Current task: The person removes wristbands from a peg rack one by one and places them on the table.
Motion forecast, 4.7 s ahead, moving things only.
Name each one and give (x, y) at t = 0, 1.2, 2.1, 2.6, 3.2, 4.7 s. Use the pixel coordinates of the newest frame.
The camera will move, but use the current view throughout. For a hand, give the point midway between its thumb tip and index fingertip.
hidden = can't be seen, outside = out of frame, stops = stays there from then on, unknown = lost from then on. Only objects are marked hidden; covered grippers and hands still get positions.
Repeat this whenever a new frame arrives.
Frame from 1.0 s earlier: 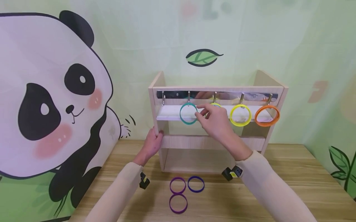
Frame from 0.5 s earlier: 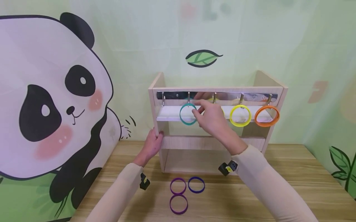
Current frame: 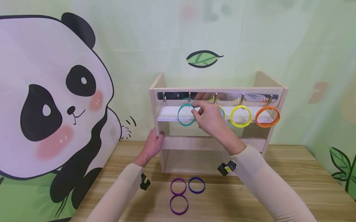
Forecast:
teal wristband: (186, 115) (192, 129) (197, 162) (197, 175) (197, 187) (200, 204)
right hand: (188, 108) (191, 118) (195, 150) (195, 162) (196, 174) (196, 188)

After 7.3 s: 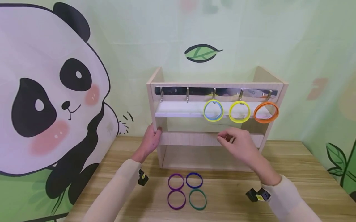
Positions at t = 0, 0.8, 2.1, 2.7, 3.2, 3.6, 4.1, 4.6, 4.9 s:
right hand: (213, 136) (217, 111) (212, 106) stops

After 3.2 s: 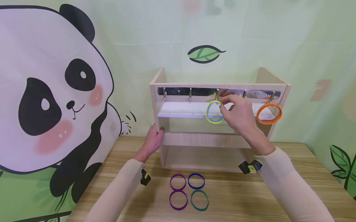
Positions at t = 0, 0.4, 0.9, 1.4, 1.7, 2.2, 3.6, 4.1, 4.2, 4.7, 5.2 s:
yellow wristband: (215, 112) (215, 113) (215, 114) (214, 115) (214, 116) (214, 124) (218, 163) (218, 174) (218, 176) (218, 178) (216, 181)
right hand: (216, 104) (215, 104) (215, 103) (214, 105) (214, 106) (214, 113) (214, 152) (213, 161) (213, 163) (214, 165) (212, 168)

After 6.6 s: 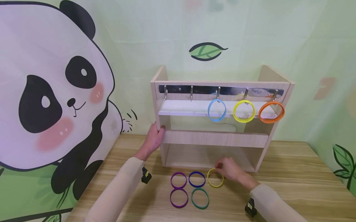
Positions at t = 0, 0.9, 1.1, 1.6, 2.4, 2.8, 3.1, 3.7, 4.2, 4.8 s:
right hand: (211, 165) (211, 163) (212, 162) (211, 157) (212, 139) (216, 123) (217, 113) (216, 104) stops

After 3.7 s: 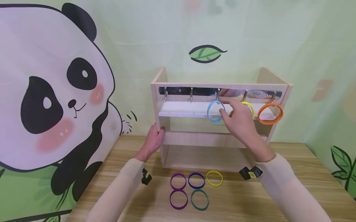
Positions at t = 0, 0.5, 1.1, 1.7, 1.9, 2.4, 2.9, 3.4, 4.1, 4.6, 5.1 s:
light blue wristband: (216, 112) (216, 113) (217, 115) (216, 131) (217, 138) (218, 155) (219, 167) (223, 178) (222, 194) (219, 197) (219, 196)
right hand: (215, 105) (215, 104) (216, 104) (215, 119) (214, 126) (215, 143) (216, 154) (218, 164) (215, 178) (212, 182) (212, 181)

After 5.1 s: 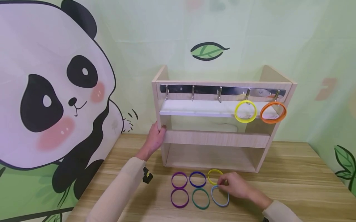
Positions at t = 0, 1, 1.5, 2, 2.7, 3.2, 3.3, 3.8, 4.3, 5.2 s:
yellow wristband: (245, 112) (245, 112) (245, 112) (245, 112) (245, 112) (245, 112) (245, 112) (245, 112) (245, 113) (243, 122)
right hand: (213, 180) (218, 170) (226, 156) (239, 134) (250, 111) (248, 105) (246, 105) (244, 105) (244, 104) (242, 112)

